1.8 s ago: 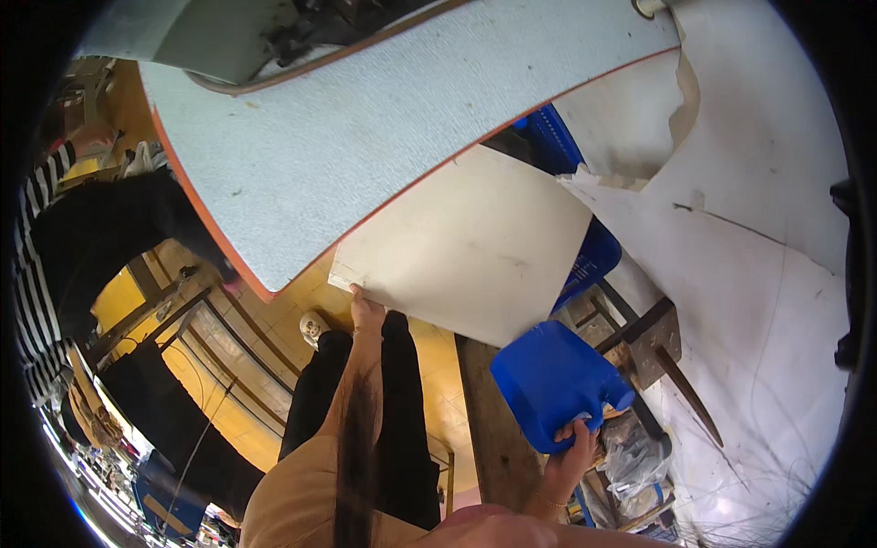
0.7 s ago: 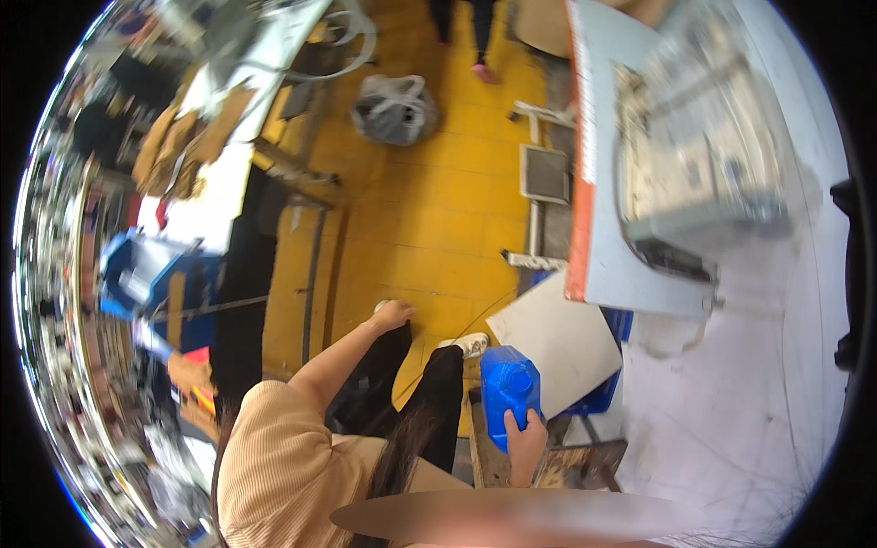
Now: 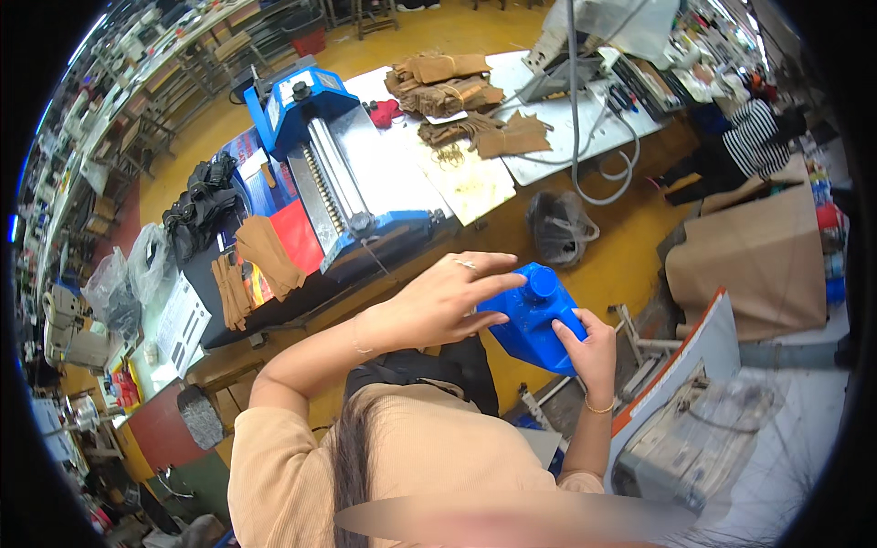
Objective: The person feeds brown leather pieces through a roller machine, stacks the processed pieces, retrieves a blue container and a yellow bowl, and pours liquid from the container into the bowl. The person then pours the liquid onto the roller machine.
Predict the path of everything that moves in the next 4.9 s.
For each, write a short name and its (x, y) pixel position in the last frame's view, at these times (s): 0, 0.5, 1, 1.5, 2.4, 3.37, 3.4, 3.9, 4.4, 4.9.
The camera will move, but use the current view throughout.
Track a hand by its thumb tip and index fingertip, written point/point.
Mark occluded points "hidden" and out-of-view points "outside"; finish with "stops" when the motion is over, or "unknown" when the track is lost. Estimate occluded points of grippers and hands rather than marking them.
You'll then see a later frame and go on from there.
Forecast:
blue plastic jerrycan: (537, 321) (532, 180) (549, 173) (557, 195) (577, 227) (543, 173) (544, 173) (552, 197) (583, 267) (538, 393)
long shiny metal cover plate: (377, 167) (377, 167) (371, 182) (456, 136) (503, 112) (501, 118) (501, 118) (501, 118) (489, 120) (519, 122)
left hand: (501, 322)/(528, 277) (417, 202)/(418, 181) (385, 209)/(389, 202) (463, 183)/(466, 177) (528, 143)/(528, 136) (530, 213)/(524, 176) (531, 213)/(524, 176) (500, 148)/(489, 154) (477, 159)/(467, 172) (519, 170)/(511, 181)
right hand: (556, 324)/(564, 319) (553, 185)/(552, 175) (564, 182)/(563, 176) (576, 203)/(579, 201) (601, 230)/(604, 230) (559, 192)/(557, 181) (559, 192)/(557, 181) (566, 210)/(567, 206) (579, 273)/(583, 276) (535, 395)/(537, 403)

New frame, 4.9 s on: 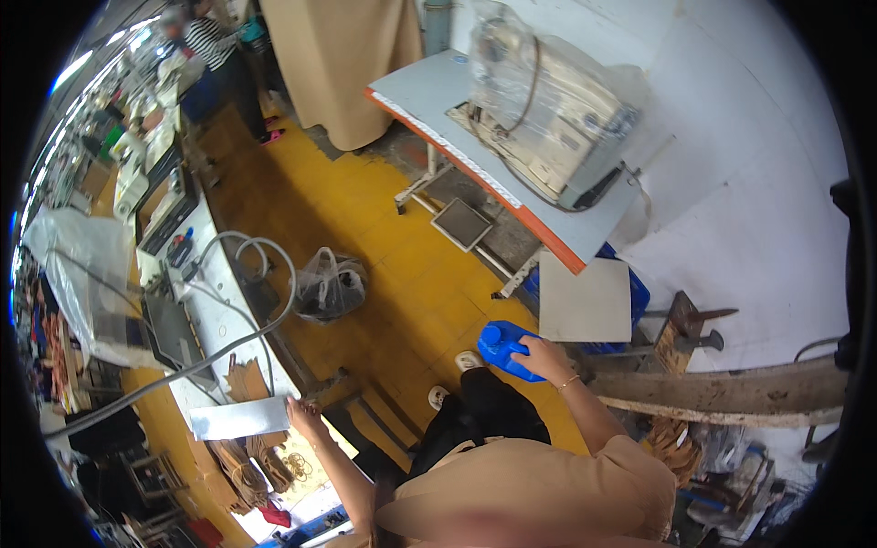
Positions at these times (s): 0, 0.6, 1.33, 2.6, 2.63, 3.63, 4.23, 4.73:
blue plastic jerrycan: (510, 349) (593, 386) (591, 385) (631, 299) (628, 296) (563, 290) stops
off-white square board: (585, 299) (585, 299) (585, 299) (563, 321) (563, 322) (564, 316) stops
left hand: (286, 396)/(298, 401) (471, 321)/(473, 335) (530, 317)/(511, 321) (478, 377)/(468, 370) (477, 379)/(467, 372) (487, 385)/(474, 383) (498, 381)/(480, 382) (500, 379)/(484, 381)
right hand: (513, 356)/(520, 345) (593, 394)/(602, 391) (594, 400)/(599, 403) (637, 319)/(640, 319) (632, 313)/(636, 313) (561, 299)/(563, 295) (574, 282)/(576, 286) (581, 274)/(586, 277)

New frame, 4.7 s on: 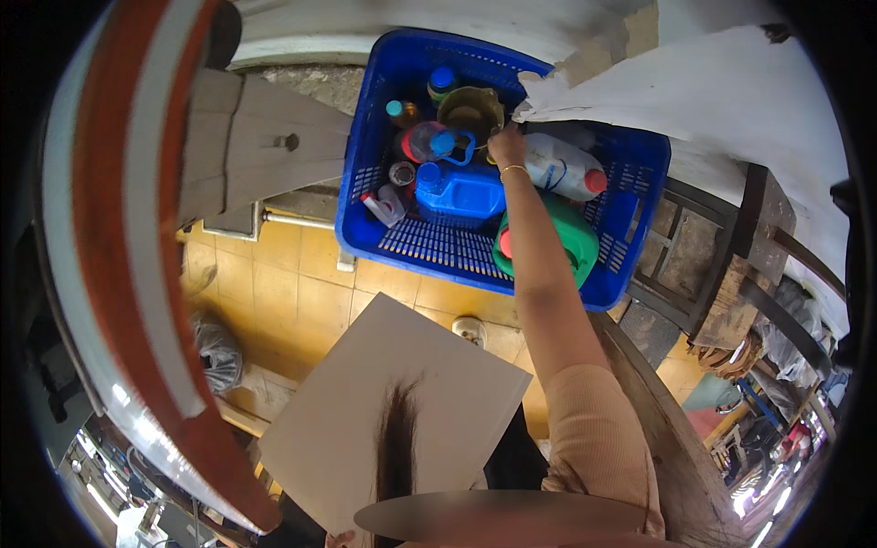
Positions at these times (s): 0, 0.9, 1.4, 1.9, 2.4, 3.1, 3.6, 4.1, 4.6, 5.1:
off-white square board: (391, 414) (389, 489) (447, 436) (516, 267) (529, 198) outside hidden hidden hidden hidden
yellow translucent plastic pitcher: (470, 115) (557, 142) (714, 406) (637, 450) (615, 444) outside outside outside outside outside
left hand: (354, 523)/(349, 505) (343, 539)/(339, 521) (352, 480)/(350, 461) (403, 326)/(408, 295) (401, 192)/(380, 169) (318, 547)/(335, 526) outside outside outside outside
right hand: (491, 127)/(508, 123) (572, 157)/(578, 160) (692, 426)/(694, 423) (652, 461)/(658, 456) (637, 455)/(644, 448) outside outside (242, 541)/(231, 533) (253, 542)/(243, 529) outside

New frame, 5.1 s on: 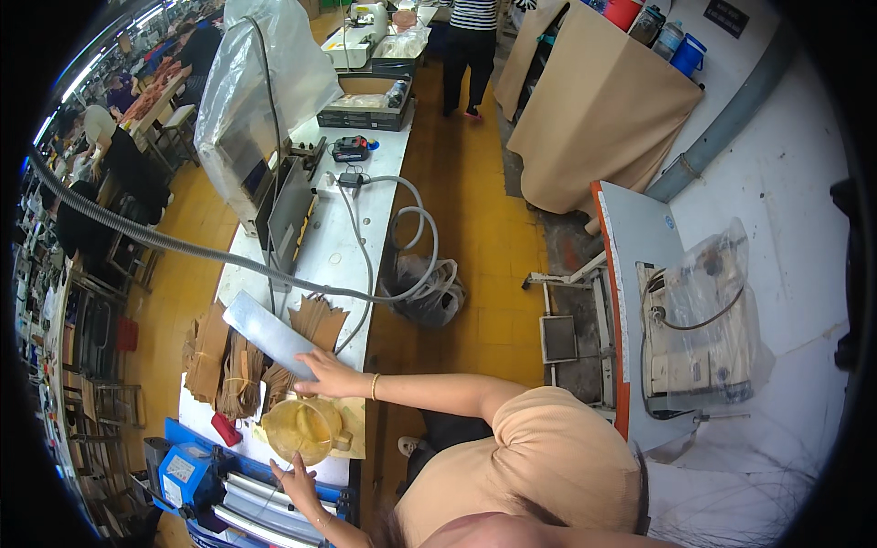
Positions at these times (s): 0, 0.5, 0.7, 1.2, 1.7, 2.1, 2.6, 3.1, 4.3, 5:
yellow translucent plastic pitcher: (302, 430) (302, 430) (302, 430) (302, 430) (302, 430) (302, 430) (302, 430) (303, 434) (373, 196) (372, 193)
left hand: (294, 453)/(269, 460) (295, 474)/(261, 469) (285, 474)/(253, 470) (289, 463)/(255, 458) (304, 468)/(271, 469) (298, 466)/(269, 467) (293, 448)/(277, 444) (291, 460)/(279, 449) (350, 196)/(346, 193) (413, 362)/(411, 351)
right hand: (300, 388)/(299, 356) (470, 140)/(473, 89) (564, 41)/(594, 11) (477, 207)/(483, 186) (479, 355)/(486, 352) (580, 22)/(597, 18) (478, 154)/(480, 130) (463, 369)/(457, 354) (521, 343)/(515, 332) (478, 341)/(467, 331)

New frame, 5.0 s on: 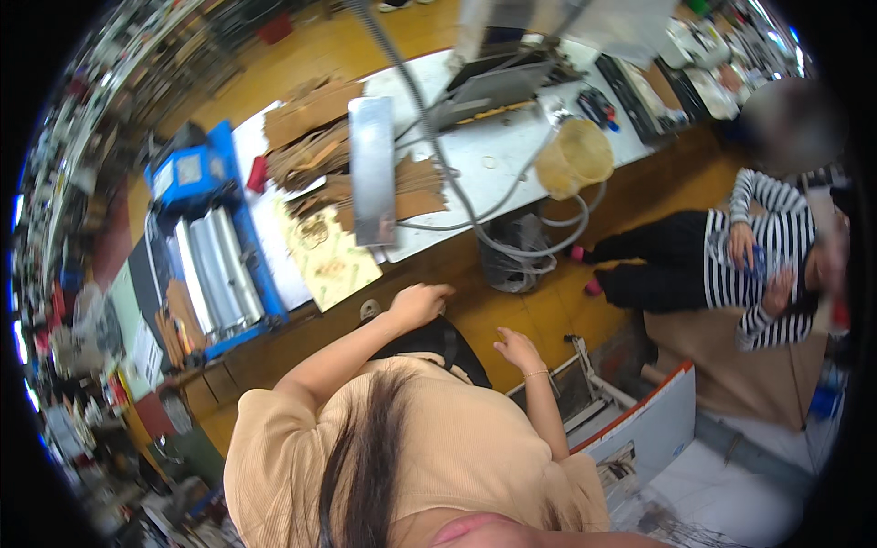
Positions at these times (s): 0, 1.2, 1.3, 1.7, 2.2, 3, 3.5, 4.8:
left hand: (441, 301)/(450, 293) (309, 364)/(311, 368) (308, 357)/(312, 361) (322, 334)/(327, 339) (319, 339)/(325, 341) (329, 338)/(331, 343) stops
right hand: (495, 343)/(499, 326) (396, 273)/(399, 265) (412, 315)/(415, 310) (463, 371)/(468, 372) (477, 326)/(483, 321) (465, 341)/(469, 340) (458, 338)/(458, 357) (456, 344)/(465, 354)

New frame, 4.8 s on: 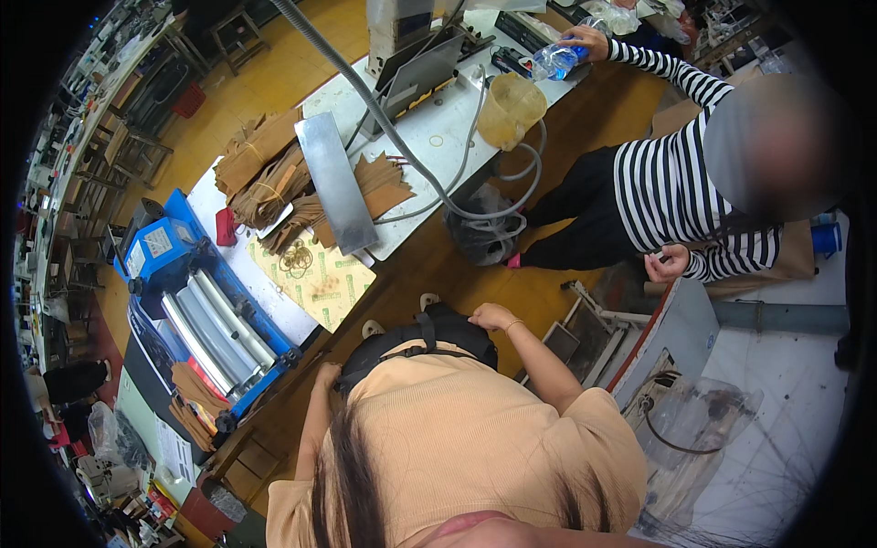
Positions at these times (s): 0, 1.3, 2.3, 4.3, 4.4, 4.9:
yellow translucent plastic pitcher: (511, 111) (511, 111) (511, 111) (508, 110) (508, 109) (518, 135)
left hand: (341, 364)/(343, 369) (354, 371)/(351, 373) (341, 355)/(337, 361) (359, 390)/(358, 398) (363, 395)/(361, 401) (371, 393)/(371, 400)
right hand: (468, 320)/(479, 326) (347, 319)/(289, 329) (469, 278)/(467, 264) (525, 112)/(509, 125) (525, 116)/(516, 124) (562, 126)/(554, 130)

